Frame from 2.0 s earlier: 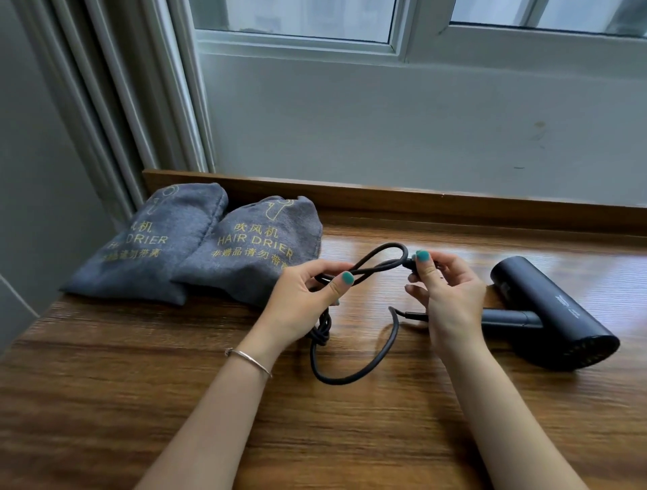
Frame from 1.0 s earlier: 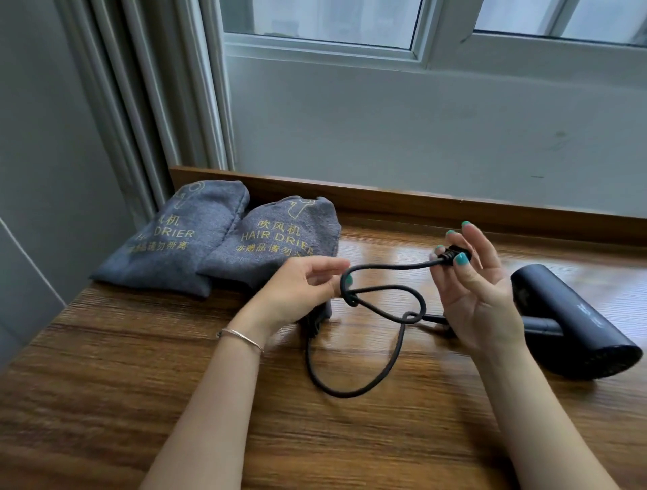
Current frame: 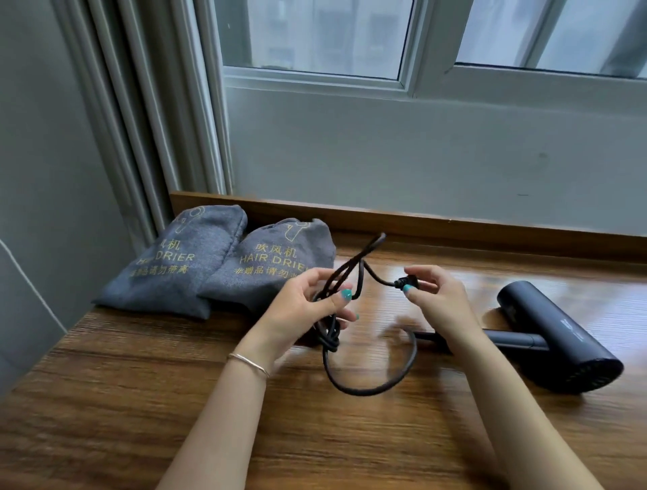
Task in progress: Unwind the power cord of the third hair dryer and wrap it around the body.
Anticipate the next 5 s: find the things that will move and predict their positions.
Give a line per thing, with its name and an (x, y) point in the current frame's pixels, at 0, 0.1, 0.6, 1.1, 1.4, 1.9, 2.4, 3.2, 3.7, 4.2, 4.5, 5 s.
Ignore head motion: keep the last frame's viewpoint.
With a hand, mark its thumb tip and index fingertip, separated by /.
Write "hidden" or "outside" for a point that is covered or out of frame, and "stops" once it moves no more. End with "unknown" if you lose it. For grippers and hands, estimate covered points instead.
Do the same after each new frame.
black power cord with plug: (342, 308) (348, 311) (366, 328) (364, 324) (362, 320) (357, 301) (338, 296) (351, 285) (378, 305) (360, 282) (359, 301) (362, 355)
left hand: (350, 295)/(347, 283) (355, 301)/(346, 276) (384, 335)/(340, 235) (395, 350)/(371, 250) (381, 328)/(380, 288) (367, 302)/(354, 283) (334, 273)/(316, 264) (338, 277)/(334, 232) (368, 304)/(380, 272) (322, 259)/(332, 234) (314, 261)/(311, 238) (345, 279)/(337, 271)
right hand: (405, 288)/(402, 268) (413, 275)/(404, 259) (356, 304)/(367, 260) (364, 328)/(371, 314) (372, 313)/(386, 300) (390, 271)/(392, 281) (388, 284)/(401, 286) (405, 260)/(414, 264) (376, 262)/(392, 261) (405, 242)/(397, 251) (418, 276)/(412, 280) (388, 371)/(389, 371)

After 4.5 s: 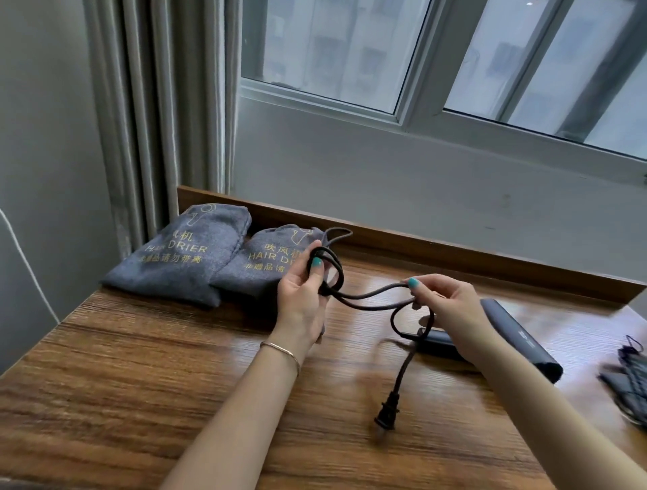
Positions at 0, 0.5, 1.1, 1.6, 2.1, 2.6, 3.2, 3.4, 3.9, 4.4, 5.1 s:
black power cord with plug: (359, 301) (358, 349) (362, 337) (367, 336) (374, 339) (376, 343) (385, 348) (381, 349) (376, 347) (378, 340) (379, 350)
left hand: (322, 263)/(322, 242) (348, 281)/(343, 273) (363, 289)/(361, 280) (377, 304)/(362, 275) (383, 306)/(370, 279) (399, 316)/(383, 281) (394, 311)/(395, 288) (384, 304)/(388, 290) (376, 295)/(369, 298) (355, 283)/(358, 287) (367, 304)/(369, 297)
right hand: (410, 283)/(405, 287) (378, 365)/(379, 364) (377, 303)/(380, 290) (379, 316)/(384, 296) (391, 306)/(386, 294) (383, 307)/(384, 291) (398, 306)/(393, 291) (394, 307)/(391, 293) (393, 309)/(391, 297) (399, 310)/(398, 291) (395, 305)/(392, 288)

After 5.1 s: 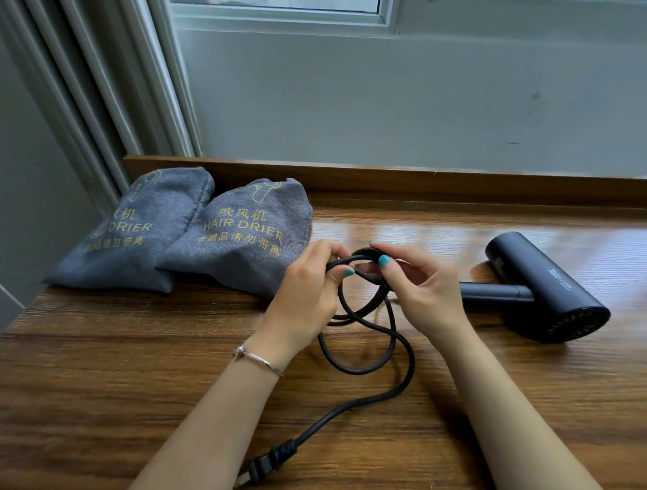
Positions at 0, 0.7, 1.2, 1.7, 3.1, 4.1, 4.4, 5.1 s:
black hair dryer: (542, 287) (542, 287) (542, 287) (542, 287) (542, 287) (542, 287) (535, 293) (534, 238)
black power cord with plug: (364, 318) (355, 305) (351, 293) (340, 329) (269, 327) (292, 367) (242, 365) (297, 299)
left hand: (345, 264)/(347, 256) (326, 241)/(326, 237) (315, 252)/(311, 216) (329, 227)/(348, 206) (207, 274)/(209, 290) (273, 258)/(258, 253) (391, 390)/(388, 311) (435, 299)/(431, 256)
right hand: (381, 261)/(373, 240) (372, 268)/(375, 230) (384, 260)/(388, 224) (344, 277)/(321, 251) (355, 232)/(356, 255) (393, 277)/(403, 264) (444, 316)/(435, 284) (458, 263)/(456, 242)

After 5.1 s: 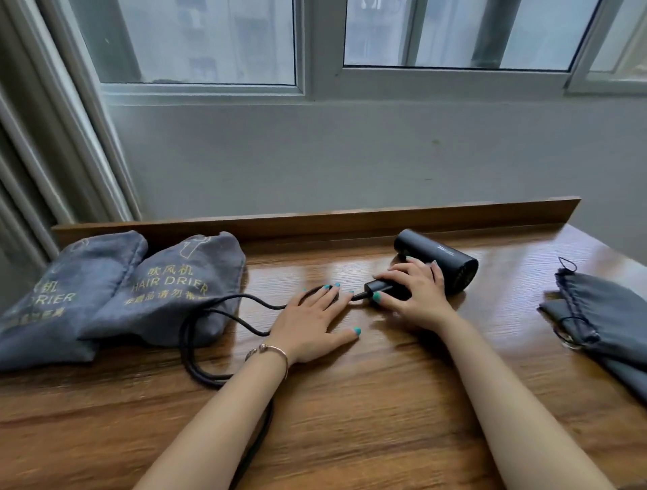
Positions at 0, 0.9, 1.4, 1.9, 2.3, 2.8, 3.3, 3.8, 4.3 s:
black hair dryer: (433, 263) (451, 260) (379, 239) (316, 272) (304, 284) (293, 276) (292, 274) (287, 287) (299, 291)
black power cord with plug: (217, 349) (257, 385) stops
left hand: (356, 328)/(352, 288) (363, 309)/(365, 278) (321, 316)/(315, 281) (302, 301)/(283, 269) (292, 309)/(284, 270) (284, 299)/(269, 259) (291, 305)/(267, 252) (297, 306)/(257, 251) (314, 320)/(253, 263)
right hand: (375, 292)/(373, 274) (411, 278)/(458, 284) (373, 281)/(385, 266) (349, 301)/(339, 285) (344, 305)/(336, 293) (349, 291)/(350, 307) (345, 286)/(346, 307) (336, 290)/(335, 306) (345, 286)/(332, 306)

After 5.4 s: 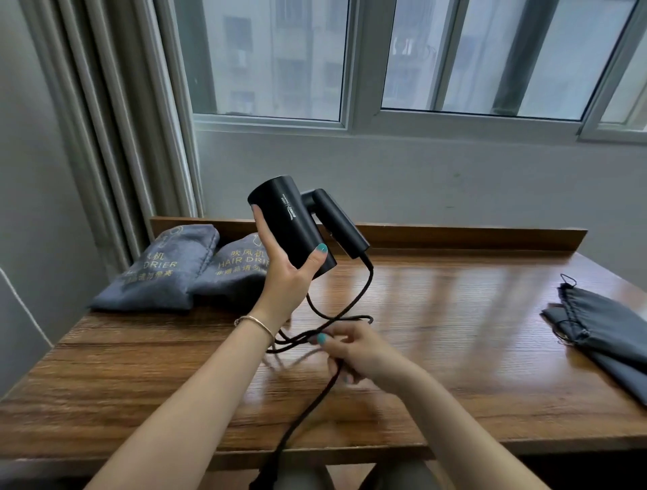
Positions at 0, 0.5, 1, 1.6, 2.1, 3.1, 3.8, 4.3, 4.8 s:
black hair dryer: (299, 224) (289, 197) (289, 214) (286, 211) (280, 216) (284, 244) (340, 272) (346, 275) (360, 286)
black power cord with plug: (318, 335) (353, 299) (359, 311) (375, 295) (401, 285) (413, 290) (394, 305) (402, 288) (398, 296)
left hand: (321, 249)/(259, 204) (315, 224)/(246, 178) (319, 232)/(250, 198) (316, 230)/(247, 196) (309, 237)/(243, 198) (313, 265)/(245, 237) (346, 308)/(316, 243) (351, 313)/(323, 247) (356, 321)/(336, 254)
right hand: (319, 337)/(316, 346) (389, 266)/(394, 272) (395, 274)/(388, 273) (299, 320)/(318, 255) (413, 318)/(396, 301) (363, 318)/(359, 309) (353, 301)/(381, 289) (376, 284)/(417, 270) (370, 276)/(377, 264)

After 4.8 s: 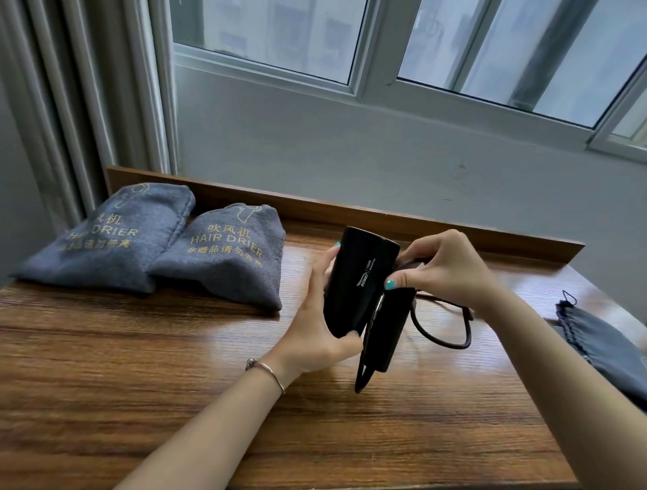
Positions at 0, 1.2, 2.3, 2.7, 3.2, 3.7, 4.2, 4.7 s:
black hair dryer: (368, 290) (329, 268) (283, 258) (285, 255) (317, 269) (340, 279) (325, 269) (278, 246)
black power cord with plug: (425, 318) (378, 329) (363, 317) (350, 337) (390, 244) (385, 242) (337, 288) (327, 309)
left hand: (356, 331)/(343, 249) (335, 276)/(313, 236) (294, 256)/(254, 234) (310, 265)/(245, 232) (331, 284)/(285, 227) (344, 300)/(312, 234) (323, 278)/(300, 229) (281, 252)/(266, 225)
right hand: (385, 283)/(391, 267) (365, 285)/(359, 253) (323, 351)/(322, 342) (326, 356)/(331, 360) (396, 215)/(392, 224) (396, 194)/(390, 199) (364, 269)/(362, 280) (323, 338)/(335, 348)

